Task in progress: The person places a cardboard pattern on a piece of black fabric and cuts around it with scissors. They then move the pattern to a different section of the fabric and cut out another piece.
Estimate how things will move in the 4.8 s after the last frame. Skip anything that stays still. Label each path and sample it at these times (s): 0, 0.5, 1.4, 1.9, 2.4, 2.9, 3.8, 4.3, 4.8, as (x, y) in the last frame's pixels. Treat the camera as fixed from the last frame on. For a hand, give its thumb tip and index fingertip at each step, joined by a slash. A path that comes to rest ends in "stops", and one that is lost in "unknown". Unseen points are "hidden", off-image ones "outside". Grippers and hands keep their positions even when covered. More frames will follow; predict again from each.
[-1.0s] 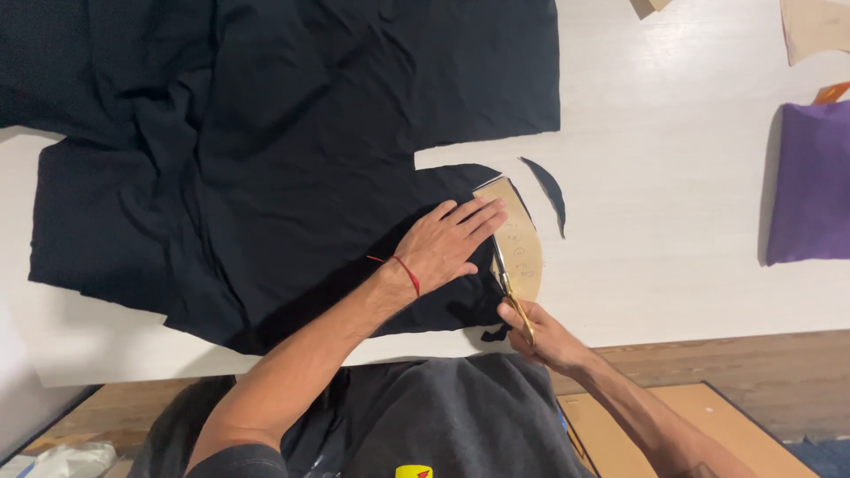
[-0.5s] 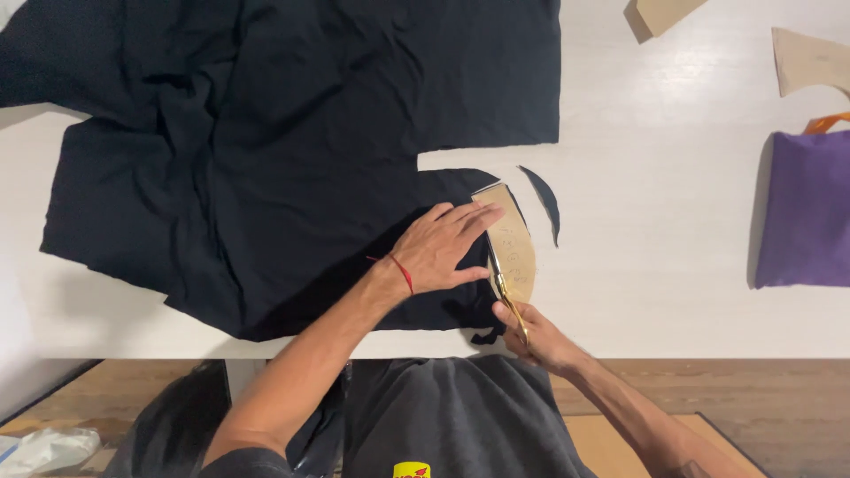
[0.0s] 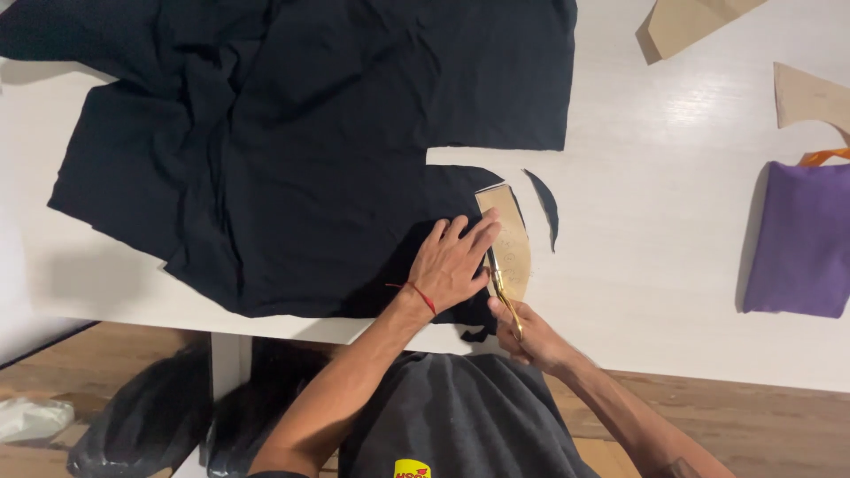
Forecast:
gold-handled scissors: (501, 285) (502, 281) (497, 276) (498, 266) (497, 255) (498, 252) (498, 236) (500, 234) (567, 259)
left hand: (485, 270)/(500, 224) (485, 274)/(483, 244) (490, 273)/(477, 251) (491, 270)/(476, 251) (489, 269)/(477, 252) (489, 271)/(478, 253) (484, 273)/(477, 252) (487, 273)/(478, 250) (505, 279)/(518, 248)
right hand: (485, 293)/(497, 321) (489, 288)/(502, 318) (485, 284)/(496, 312) (485, 279)/(498, 306) (482, 266)/(494, 294) (482, 267)/(488, 288) (488, 251)/(502, 273) (492, 249)/(502, 272) (573, 285)/(559, 308)

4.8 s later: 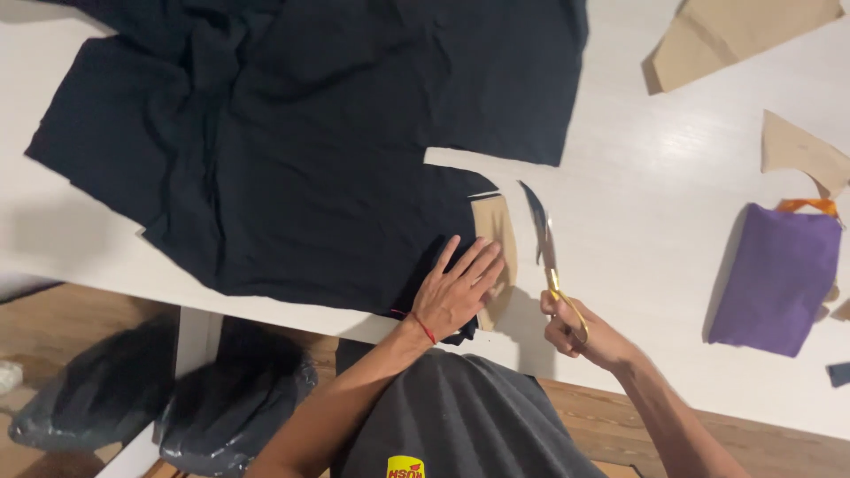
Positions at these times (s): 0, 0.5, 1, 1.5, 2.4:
gold-handled scissors: (551, 272) (626, 254) (653, 248) stops
small curved cardboard pattern: (498, 260) (509, 257) (520, 258) stops
left hand: (489, 285)/(506, 256) (512, 286)/(521, 256) (498, 219)/(520, 197) (496, 210)/(528, 191) (507, 223)/(506, 194)
right hand: (555, 298)/(538, 319) (601, 291)/(622, 281) (642, 287)/(668, 260) (503, 333)/(525, 299) (506, 329)/(514, 301)

